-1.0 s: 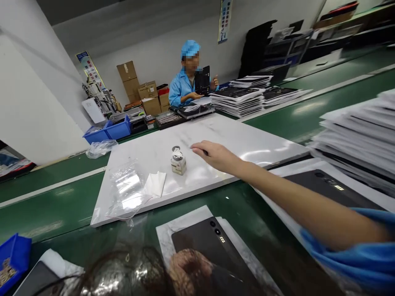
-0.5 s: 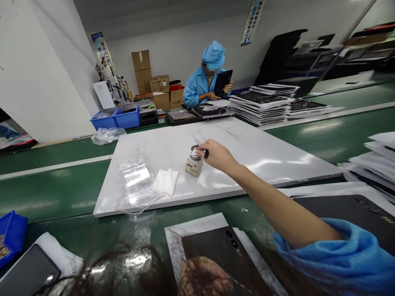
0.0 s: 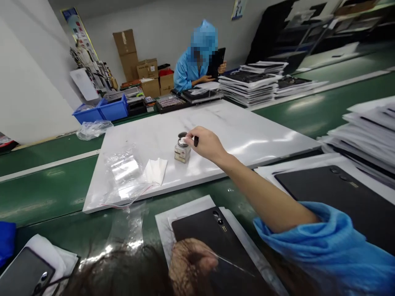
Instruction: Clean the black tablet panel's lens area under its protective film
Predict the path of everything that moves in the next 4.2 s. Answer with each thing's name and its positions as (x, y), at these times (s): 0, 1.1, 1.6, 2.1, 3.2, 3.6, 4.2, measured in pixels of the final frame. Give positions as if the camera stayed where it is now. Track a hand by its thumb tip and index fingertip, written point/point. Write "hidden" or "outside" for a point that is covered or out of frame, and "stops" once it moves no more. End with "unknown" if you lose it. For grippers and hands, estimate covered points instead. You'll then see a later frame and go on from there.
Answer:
black tweezers: (196, 141) (240, 240) (248, 222) (239, 220) (219, 153) (255, 223) (254, 226)
small crumpled white wipe: (184, 141) (217, 226) (226, 207) (216, 208) (184, 140) stops
clear plastic film sheet: (223, 273) hidden hidden (234, 287) (214, 265) (221, 273) (223, 279)
right hand: (187, 140)/(186, 145) (218, 219)/(220, 227) (227, 208)/(227, 216) (217, 206)/(216, 211) (205, 144)/(195, 147) (239, 231)/(245, 233) (237, 241)/(244, 239)

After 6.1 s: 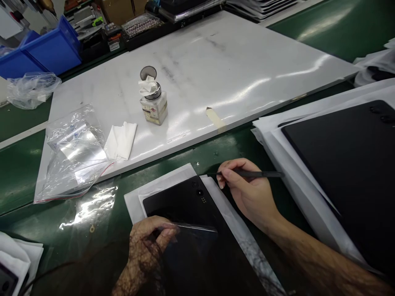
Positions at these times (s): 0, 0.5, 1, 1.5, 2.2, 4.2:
black tweezers: (250, 173) (215, 226) (226, 224) (221, 219) (248, 195) (230, 204)
clear plastic film sheet: (193, 246) (180, 245) (182, 250) (184, 250) (193, 252) hidden
left hand: (171, 226)/(173, 229) (175, 229)/(171, 211) (181, 231)/(183, 227) stops
right hand: (218, 167)/(223, 172) (185, 224)/(174, 202) (188, 227)/(196, 225) (184, 221)/(194, 229) (210, 191)/(227, 195) (219, 187)/(199, 186)

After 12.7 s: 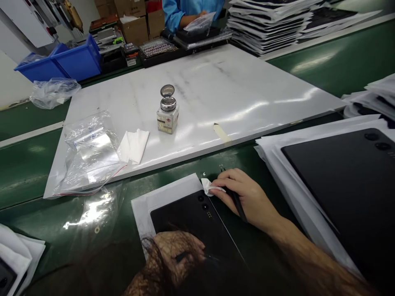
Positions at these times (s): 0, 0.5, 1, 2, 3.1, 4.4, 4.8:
black tweezers: (235, 197) (228, 157) (188, 104) (236, 231) (241, 202) (262, 218) (231, 217)
small crumpled white wipe: (207, 187) (201, 152) (168, 101) stops
clear plastic film sheet: (209, 271) (199, 262) (189, 245) (193, 251) (197, 248) stops
left hand: (199, 251)/(209, 259) (196, 247)/(200, 250) (183, 227)/(184, 228) (183, 229)/(185, 229) (182, 232)/(182, 229) (182, 231)/(185, 232) (184, 229)/(184, 232)
right hand: (210, 185)/(208, 189) (203, 144)/(203, 149) (166, 96)/(170, 98) (200, 225)/(208, 239) (207, 194)/(220, 201) (233, 201)/(225, 199) (227, 209)/(201, 204)

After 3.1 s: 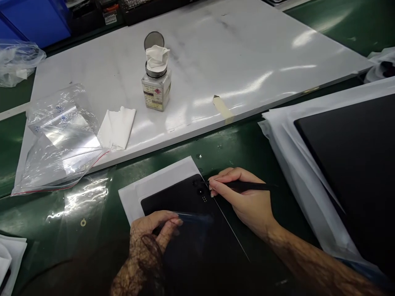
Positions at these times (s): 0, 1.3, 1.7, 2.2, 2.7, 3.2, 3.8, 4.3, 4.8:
black tweezers: (242, 186) (264, 201) (227, 199) (229, 203) (235, 205) (243, 209) (256, 226) (242, 184) (241, 185)
right hand: (203, 179)/(217, 185) (232, 183)/(223, 183) (223, 191)/(196, 187) (221, 193)/(196, 190) unknown

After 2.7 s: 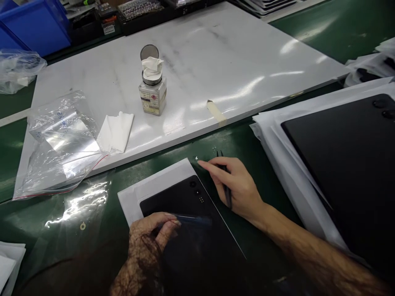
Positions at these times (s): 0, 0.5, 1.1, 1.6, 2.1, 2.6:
black tweezers: (230, 205) (237, 207) (249, 224) (235, 184) (235, 185) (218, 192)

